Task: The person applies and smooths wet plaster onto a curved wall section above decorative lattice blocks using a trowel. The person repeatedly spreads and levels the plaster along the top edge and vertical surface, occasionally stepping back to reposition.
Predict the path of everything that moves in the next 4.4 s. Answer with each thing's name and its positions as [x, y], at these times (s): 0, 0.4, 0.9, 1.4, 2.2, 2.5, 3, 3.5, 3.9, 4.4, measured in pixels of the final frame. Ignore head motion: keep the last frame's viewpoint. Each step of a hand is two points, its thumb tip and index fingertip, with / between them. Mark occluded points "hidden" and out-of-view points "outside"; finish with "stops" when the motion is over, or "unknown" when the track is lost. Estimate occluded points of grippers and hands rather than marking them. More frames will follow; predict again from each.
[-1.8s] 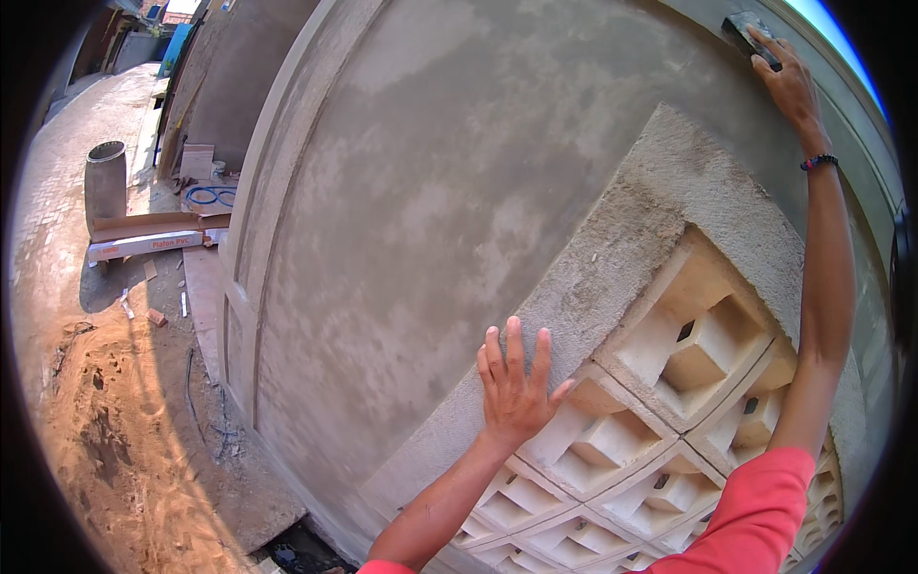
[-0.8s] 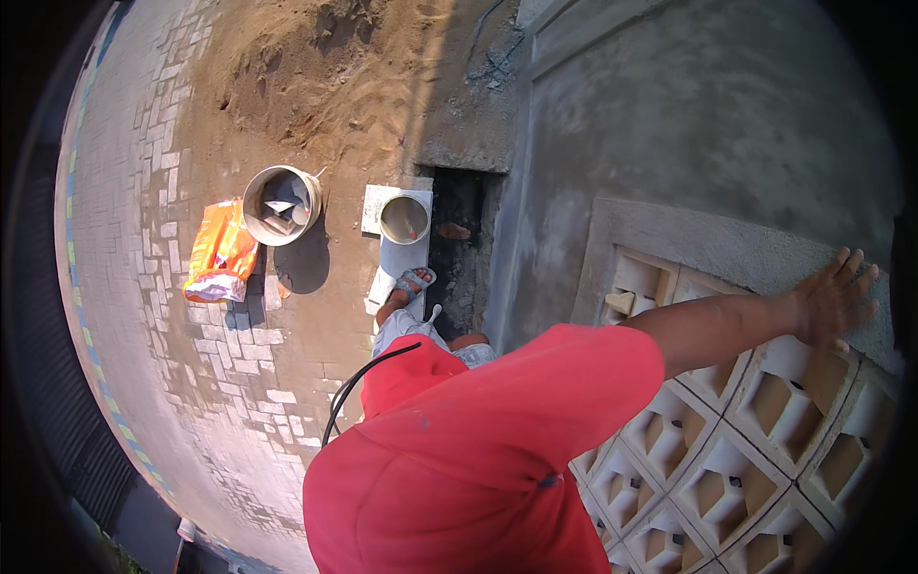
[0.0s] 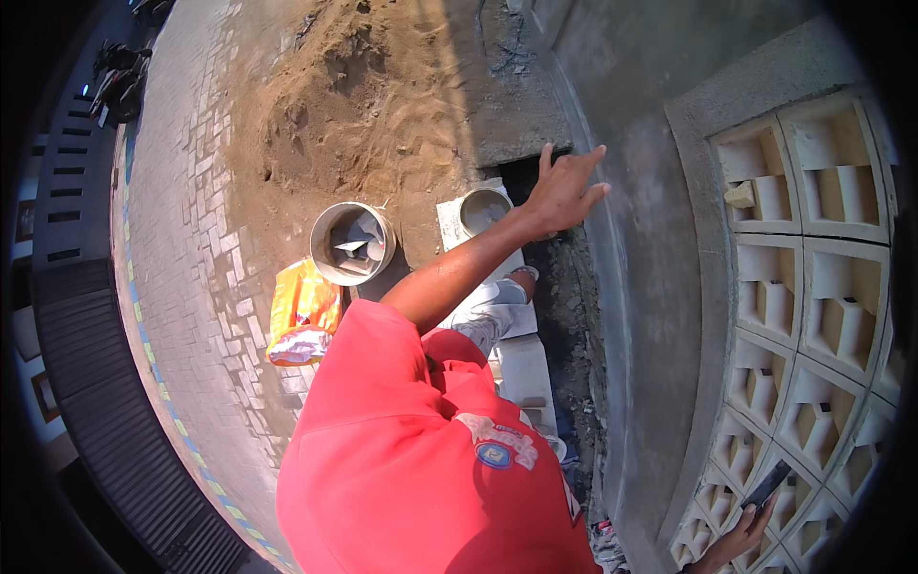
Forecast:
small dark plastering trowel: [766, 486] [514, 455] [503, 440] [533, 325] [846, 169] hidden hidden hidden hidden hidden
left hand: [600, 196]/[589, 154] [354, 317]/[348, 310] [368, 241]/[367, 232] [371, 124]/[364, 123] unknown
right hand: [750, 512]/[771, 495] [516, 461]/[525, 457] [511, 433]/[513, 434] [565, 314]/[561, 314] [824, 154]/[856, 198] unknown

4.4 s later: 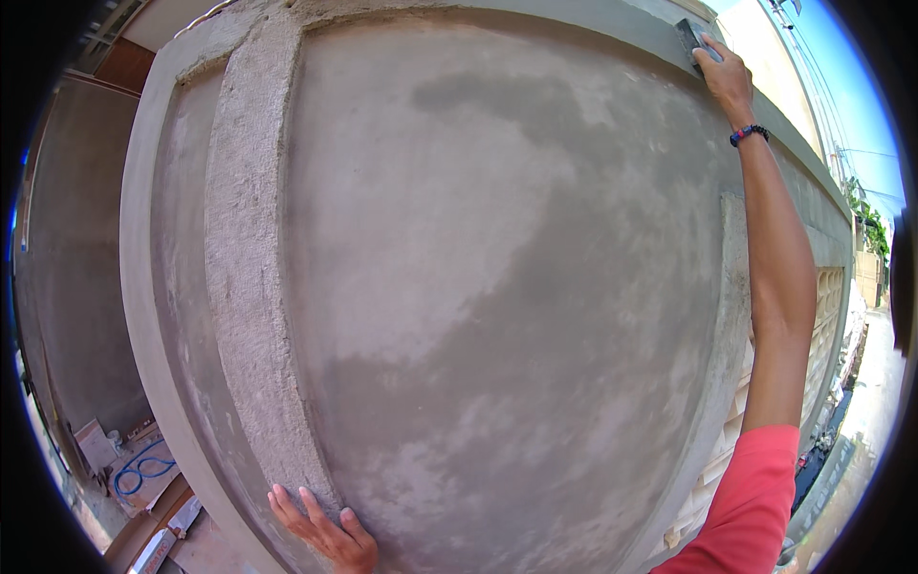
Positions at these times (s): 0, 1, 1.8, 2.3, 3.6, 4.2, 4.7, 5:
small dark plastering trowel: [694, 43] outside outside [645, 0] hidden [702, 58] [672, 50] [731, 68]
right hand: [692, 46]/[695, 27] outside outside [628, 1]/outside [617, 9]/outside [706, 48]/[706, 37] [682, 55]/[685, 32] [729, 73]/[734, 55]

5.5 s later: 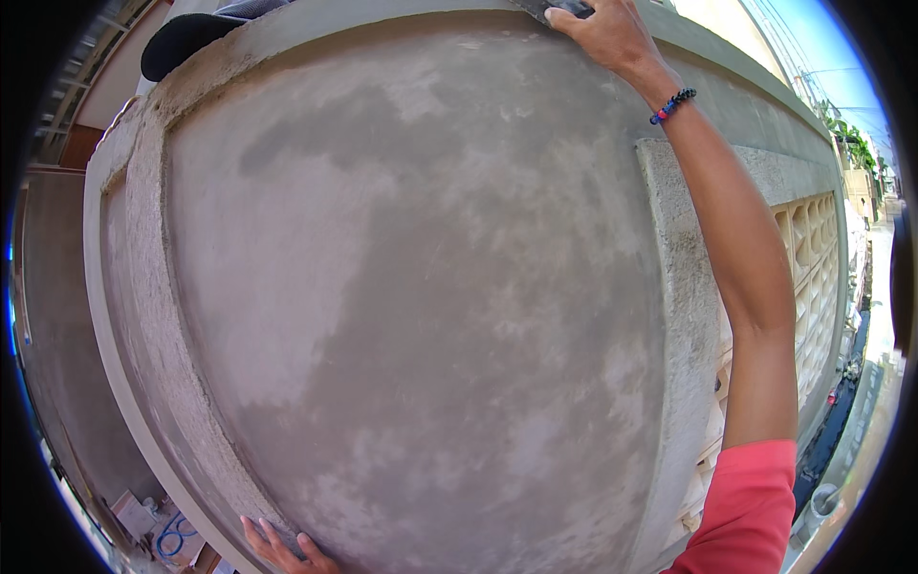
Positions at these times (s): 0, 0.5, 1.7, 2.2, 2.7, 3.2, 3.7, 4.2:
small dark plastering trowel: [554, 9] outside outside outside outside outside outside outside
left hand: [306, 531]/[262, 517] [307, 534]/[266, 519] [315, 536]/[274, 517] [324, 532]/[289, 510] stops
right hand: [561, 10]/outside outside outside outside outside outside outside outside

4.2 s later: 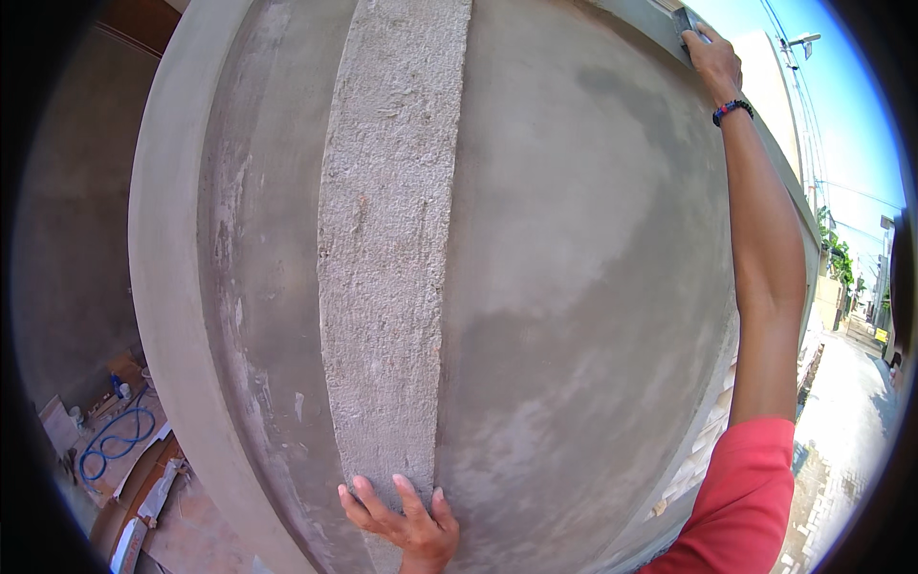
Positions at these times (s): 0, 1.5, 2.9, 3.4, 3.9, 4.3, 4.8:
small dark plastering trowel: [687, 29] [612, 24] [692, 72] [692, 66] [774, 153] hidden hidden
left hand: [431, 497]/[394, 474] [415, 498]/[377, 478] [397, 495]/[353, 483] [401, 484]/[356, 471] [372, 483]/[328, 467] [403, 493]/[357, 477] [365, 469]/[325, 447]
right hand: [680, 30]/[691, 22] [627, 27]/[635, 8] [707, 89]/[707, 67] [705, 76]/[705, 59] [775, 145]/[774, 144] [731, 98]/[729, 77] [766, 135]/[765, 130]

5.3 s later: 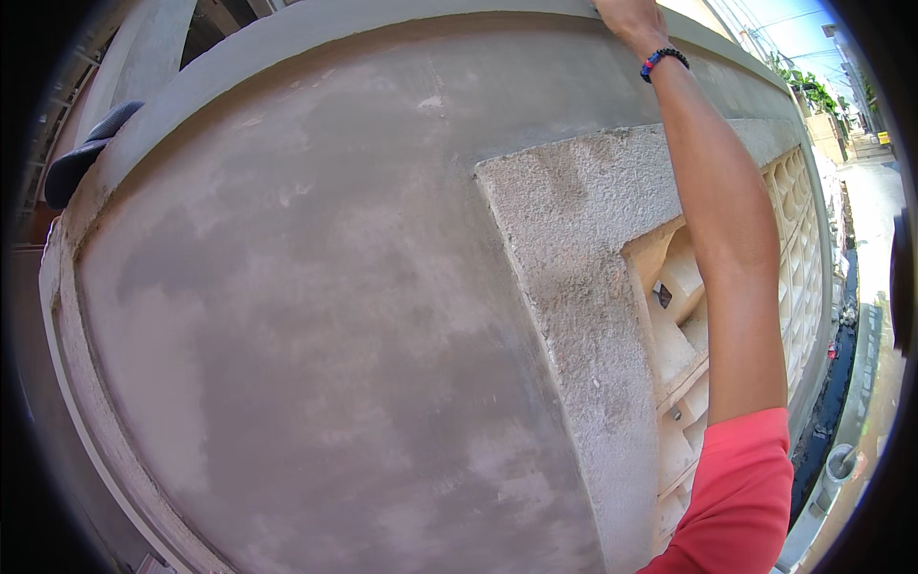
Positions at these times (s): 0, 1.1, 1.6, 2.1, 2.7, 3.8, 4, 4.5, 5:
small dark plastering trowel: hidden [199, 82] [204, 89] [237, 30] [191, 94] [190, 96] [197, 75] [251, 43] [227, 64]
left hand: [247, 555]/[220, 542] outside outside outside outside outside outside outside outside
right hand: outside [207, 81]/[211, 50] [204, 102]/[205, 63] [222, 57]/[243, 14] [184, 109]/[189, 63] [154, 94]/[177, 64] [176, 78]/[199, 48] [217, 38]/[234, 3] [221, 38]/[242, 5]

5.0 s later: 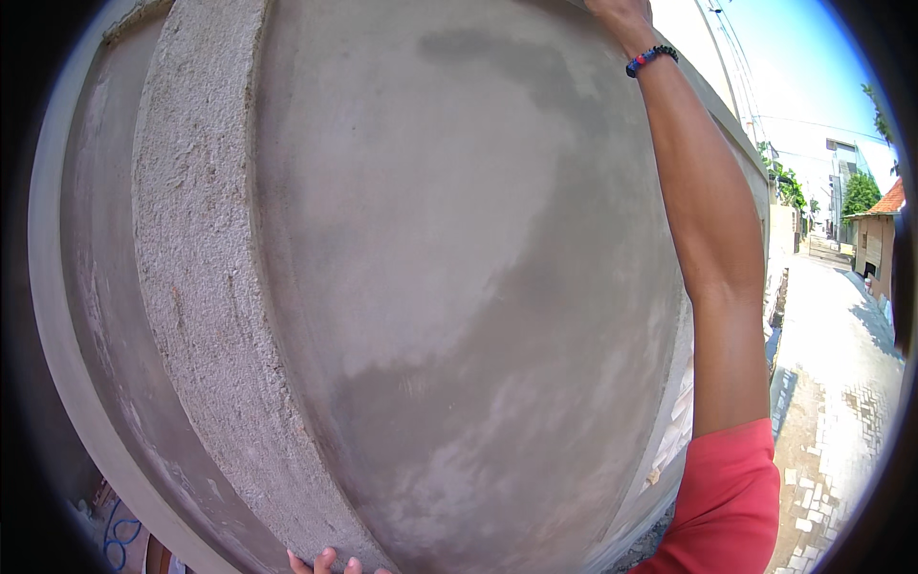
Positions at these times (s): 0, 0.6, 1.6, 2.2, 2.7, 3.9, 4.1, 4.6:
small dark plastering trowel: outside outside outside hidden hidden hidden [718, 98] outside
left hand: [376, 569]/[343, 558] [373, 557]/[334, 546] [373, 555]/[342, 545] [367, 561]/[337, 550] [354, 564]/[320, 553] [280, 569]/[251, 554] [290, 570]/[262, 558] [326, 566]/[292, 555]
right hand: outside outside outside outside outside [700, 65]/[700, 57] [719, 101]/[726, 95] outside

